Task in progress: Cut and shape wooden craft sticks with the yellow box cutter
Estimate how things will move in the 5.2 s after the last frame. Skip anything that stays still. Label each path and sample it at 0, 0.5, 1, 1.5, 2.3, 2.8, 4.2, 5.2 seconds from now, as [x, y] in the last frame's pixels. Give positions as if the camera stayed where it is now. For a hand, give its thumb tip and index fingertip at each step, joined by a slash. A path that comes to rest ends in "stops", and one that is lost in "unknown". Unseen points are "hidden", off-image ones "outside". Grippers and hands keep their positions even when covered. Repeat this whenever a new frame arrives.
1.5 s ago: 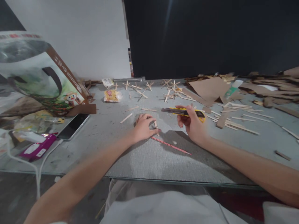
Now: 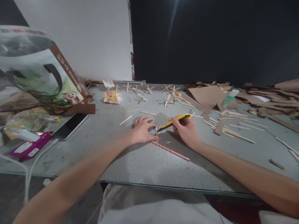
yellow and black box cutter: [175, 122] [173, 122] [183, 119] [180, 105] [156, 113] [156, 115] [157, 115] [166, 114]
wooden craft stick: [156, 131] [155, 131] [154, 122] [157, 126] [159, 131] stops
left hand: [160, 140]/[158, 128] [159, 139]/[157, 127] [154, 128]/[152, 118] [153, 131]/[159, 129] [153, 133]/[153, 133] [150, 132]/[153, 133] [150, 133]/[152, 135] [150, 130]/[153, 132]
right hand: [170, 117]/[174, 127] [165, 121]/[168, 126] [174, 114]/[172, 120] [178, 101]/[178, 106] [146, 103]/[152, 105] [148, 107]/[152, 108] [148, 105]/[156, 109] [163, 106]/[164, 113]

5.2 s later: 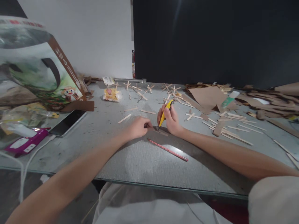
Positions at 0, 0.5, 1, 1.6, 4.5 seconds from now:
yellow and black box cutter: [165, 114] [167, 115] [166, 113] [168, 118] [168, 127]
left hand: [149, 129]/[151, 131] [153, 126]/[154, 128] [162, 123]/[160, 125] [162, 124]/[159, 126] [164, 142]/[162, 130]
right hand: [163, 106]/[163, 113] [159, 113]/[165, 114] [156, 115]/[161, 117] [165, 122]/[167, 124] [170, 128]/[170, 133]

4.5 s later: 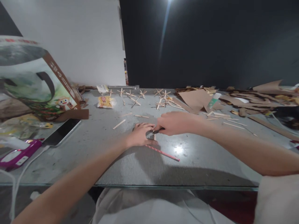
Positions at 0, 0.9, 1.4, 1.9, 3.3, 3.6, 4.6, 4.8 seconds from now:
yellow and black box cutter: [160, 129] [162, 129] [162, 132] [162, 136] [161, 132] [157, 129] [154, 130] [153, 129]
wooden craft stick: [153, 135] [154, 134] [153, 134] [152, 135] [146, 126] stops
left hand: [158, 145]/[156, 134] [158, 144]/[155, 134] [155, 143]/[156, 131] [153, 144]/[153, 132] [148, 134]/[150, 129] [147, 134]/[149, 129] stops
right hand: [162, 130]/[162, 135] [161, 132]/[156, 134] unknown

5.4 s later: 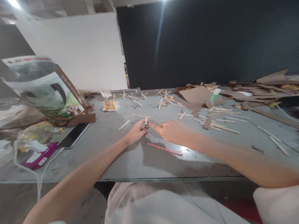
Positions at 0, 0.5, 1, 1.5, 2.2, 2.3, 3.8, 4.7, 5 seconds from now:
wooden craft stick: [146, 123] [148, 124] [145, 123] [144, 121] [141, 116] stops
left hand: [151, 129]/[150, 125] [150, 131]/[150, 125] [148, 129]/[149, 124] [148, 128]/[148, 121] [146, 120]/[143, 118] [146, 120]/[142, 119] [145, 115]/[143, 120] [147, 118]/[143, 121] [148, 118]/[143, 122]
right hand: [164, 130]/[149, 123] [162, 128]/[149, 122] [163, 131]/[150, 122] [158, 130]/[149, 122] [157, 124]/[152, 120] [157, 126]/[152, 121] stops

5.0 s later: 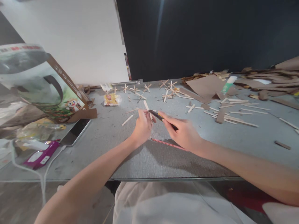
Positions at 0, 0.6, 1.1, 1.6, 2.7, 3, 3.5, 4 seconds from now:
left hand: [153, 112]/[149, 116] [151, 109]/[148, 115] [151, 109]/[151, 115] [148, 106]/[151, 117] [149, 103]/[148, 117] stops
right hand: [165, 122]/[157, 113] [165, 122]/[158, 112] [165, 119]/[159, 111] [165, 119]/[159, 112] [164, 117]/[158, 112] stops

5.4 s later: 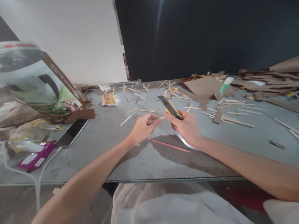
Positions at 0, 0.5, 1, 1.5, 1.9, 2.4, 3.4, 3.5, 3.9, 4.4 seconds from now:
yellow and black box cutter: [172, 110] [171, 110] [172, 109] [172, 109] [169, 113] [166, 117] [163, 121] stops
wooden craft stick: [157, 120] [157, 120] [157, 117] [155, 115] [154, 113] [144, 108] [146, 110] [146, 111] [147, 112] [146, 115]
left hand: [163, 120]/[158, 123] [160, 116]/[154, 124] [156, 110]/[154, 121] [159, 115]/[155, 119] [162, 116]/[158, 119] [151, 109]/[146, 109] [149, 117]/[149, 113] [150, 117]/[149, 113] [149, 121]/[150, 116] [148, 123]/[150, 118]
right hand: [164, 113]/[175, 122] [163, 115]/[174, 123] [164, 113]/[175, 121] [163, 115]/[174, 123] [161, 117]/[171, 124] [164, 121]/[159, 114] [162, 124]/[156, 115] [162, 124]/[156, 116] [161, 124]/[154, 118] [159, 122]/[153, 124]

